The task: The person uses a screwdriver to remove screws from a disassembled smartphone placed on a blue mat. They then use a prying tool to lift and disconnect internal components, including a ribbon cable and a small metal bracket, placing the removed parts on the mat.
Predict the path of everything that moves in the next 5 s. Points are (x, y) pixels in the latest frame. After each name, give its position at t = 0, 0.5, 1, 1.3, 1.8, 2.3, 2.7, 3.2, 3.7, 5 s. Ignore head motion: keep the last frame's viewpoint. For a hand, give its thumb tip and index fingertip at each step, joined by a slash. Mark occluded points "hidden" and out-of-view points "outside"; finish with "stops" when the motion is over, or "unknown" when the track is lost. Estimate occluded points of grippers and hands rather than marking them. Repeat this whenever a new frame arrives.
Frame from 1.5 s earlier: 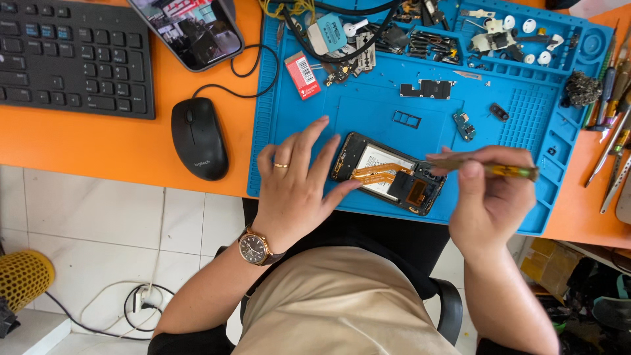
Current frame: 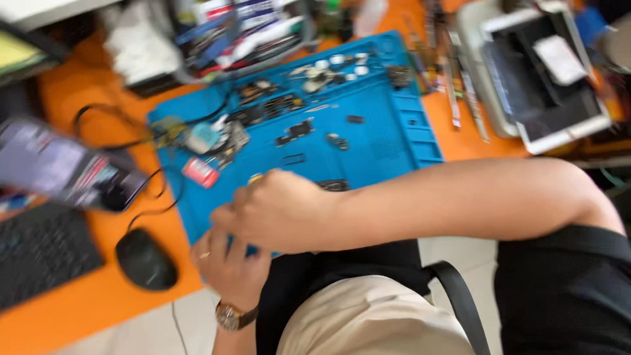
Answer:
disassembled black smartphone: (330, 187) (316, 203) (302, 219) (292, 229) (277, 230) (260, 240) (252, 244) (257, 238) (257, 237) (274, 237)
yellow precision screwdriver: (255, 179) (257, 189) (259, 199) (261, 207) (229, 182) (265, 210) (271, 214) (271, 218) (272, 219) (256, 162)
right hand: (253, 222)/(260, 234) (234, 241)/(226, 234) (230, 234)/(238, 243) (240, 209)/(249, 207) (225, 187)/(223, 183) (260, 212)/(260, 210) (269, 215)/(267, 214) (266, 222)/(267, 219) (267, 220)/(268, 215) (243, 211)/(268, 195)

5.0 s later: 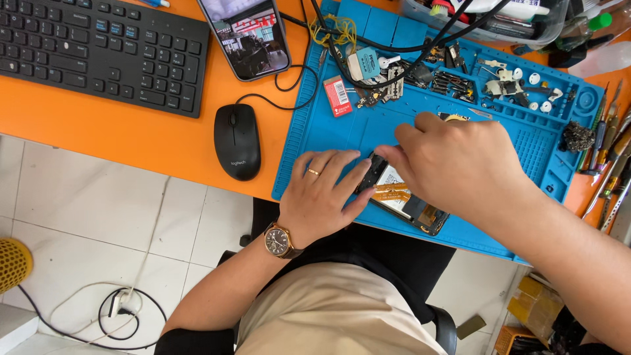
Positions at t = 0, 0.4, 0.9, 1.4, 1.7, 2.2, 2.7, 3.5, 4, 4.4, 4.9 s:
disassembled black smartphone: (402, 195) (401, 195) (413, 190) (410, 193) (408, 191) (396, 188) (392, 188) (419, 183) (418, 182) (394, 183) (392, 184)
yellow precision screwdriver: (446, 118) (449, 123) (568, 96) (428, 106) (442, 116) (415, 168) (411, 175) (393, 184) (377, 186) (399, 180) (405, 185)
left hand: (373, 188)/(366, 165) (382, 202)/(376, 163) (391, 217)/(385, 161) (391, 212)/(385, 157) (376, 193)/(368, 156) (364, 177)/(366, 172) (360, 176)/(363, 176) (352, 171)/(349, 180) (353, 174)/(353, 180) (360, 176)/(361, 178) (362, 177)/(361, 181)
right hand: (387, 150)/(423, 156) (384, 153)/(423, 161) (538, 94)/(543, 85) (414, 108)/(416, 106) (430, 116)/(430, 113) (407, 168)/(400, 164) (404, 174)/(401, 170) (386, 190)/(385, 175) (366, 187)/(367, 173) (387, 184)/(388, 172) (389, 182)/(391, 175)

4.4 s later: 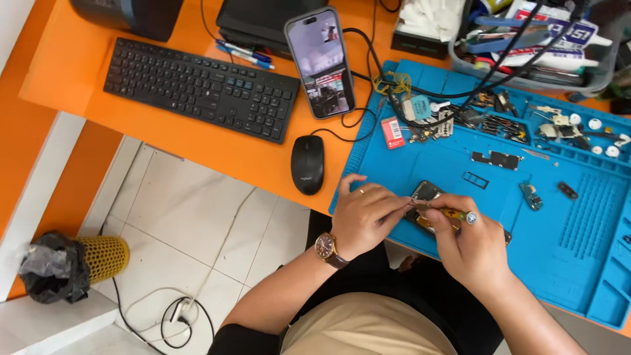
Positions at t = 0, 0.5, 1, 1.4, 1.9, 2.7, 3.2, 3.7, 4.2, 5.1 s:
disassembled black smartphone: (439, 209) (437, 211) (460, 216) (460, 212) (457, 224) (421, 182) (413, 203) stops
yellow precision screwdriver: (446, 211) (450, 215) (449, 216) (453, 217) (614, 243) (622, 245) (618, 247) (592, 242) (503, 231) (554, 241)
left hand: (407, 201)/(407, 202) (409, 202)/(407, 205) (415, 208)/(418, 208) (420, 213)/(422, 202) (425, 232)/(439, 179) (441, 183)/(445, 159) (467, 212)/(459, 200) (448, 237)/(442, 217) (445, 236)/(449, 217) (457, 226)/(460, 203)
right hand: (433, 213)/(435, 202) (436, 211)/(437, 204) (433, 211)/(436, 207) (442, 213)/(444, 208) (628, 245)/(611, 239) outside/(617, 240) (630, 242)/(618, 241) (593, 235)/(588, 235) (495, 225)/(495, 224) (553, 234)/(550, 234)

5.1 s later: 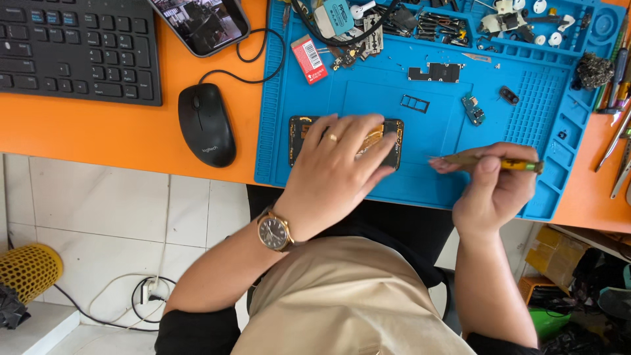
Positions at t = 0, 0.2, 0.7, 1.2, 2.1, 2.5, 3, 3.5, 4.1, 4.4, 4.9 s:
disassembled black smartphone: (346, 143) (342, 142) (364, 137) (343, 142) (349, 143) stops
yellow precision screwdriver: (488, 163) (509, 153) (518, 158) (503, 159) (464, 174) (465, 171) (488, 162) (496, 160) (428, 145) (422, 135) (414, 118)
black wired computer mouse: (206, 124) (206, 124) (206, 124) (206, 124) (206, 124) (206, 124) (206, 124) (206, 124) (189, 124) (175, 123) (175, 120)
left hand: (390, 165)/(389, 140) (382, 165)/(387, 115) (379, 119)/(370, 87) (323, 134)/(286, 123) (398, 165)/(402, 155) (408, 158)/(412, 160) (348, 98)/(362, 86) (281, 142)/(294, 123) (279, 142)/(283, 118) (276, 136)/(271, 112) (279, 140)/(280, 117)
right hand: (488, 158)/(483, 154) (522, 150)/(510, 148) (532, 154)/(520, 150) (514, 155)/(505, 152) (461, 171)/(450, 162) (462, 170)/(449, 163) (493, 161)/(475, 157) (503, 158)/(492, 151) (413, 143)/(419, 134) (401, 134)/(409, 126) (390, 123)/(411, 110)

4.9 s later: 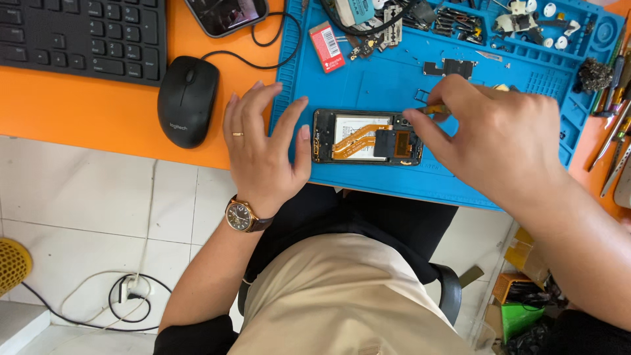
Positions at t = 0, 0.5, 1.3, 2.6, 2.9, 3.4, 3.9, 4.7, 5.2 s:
yellow precision screwdriver: (439, 108) (450, 100) (442, 100) (440, 96) (455, 88) (438, 93) (433, 93) (461, 90) (451, 135)
left hand: (302, 125)/(303, 101) (306, 124)/(306, 101) (312, 124)/(308, 98) (361, 124)/(384, 92) (367, 110)/(366, 78) (389, 149)/(366, 90) (394, 152)/(385, 73) (396, 132)/(390, 78) unknown
right hand: (413, 112)/(436, 100) (414, 121)/(419, 108) (429, 97)/(428, 96) (424, 88)/(419, 85) (442, 82)/(439, 78) (421, 85)/(420, 82) (418, 84)/(422, 85) (443, 78)/(442, 77) (438, 128)/(429, 125)

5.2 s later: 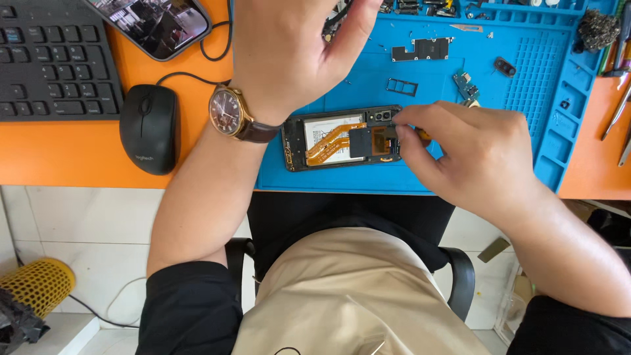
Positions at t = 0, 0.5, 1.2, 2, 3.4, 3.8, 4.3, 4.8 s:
yellow precision screwdriver: (426, 130) (416, 111) (444, 127) (411, 88) (443, 114) (437, 99) (445, 103) (417, 91)
right hand: (411, 123)/(401, 121) (386, 135)/(351, 103) (428, 123)/(423, 114) (394, 77)/(392, 75) (430, 99)/(428, 96) (413, 110)/(420, 54) (440, 105)/(431, 106) (395, 83)/(398, 83)

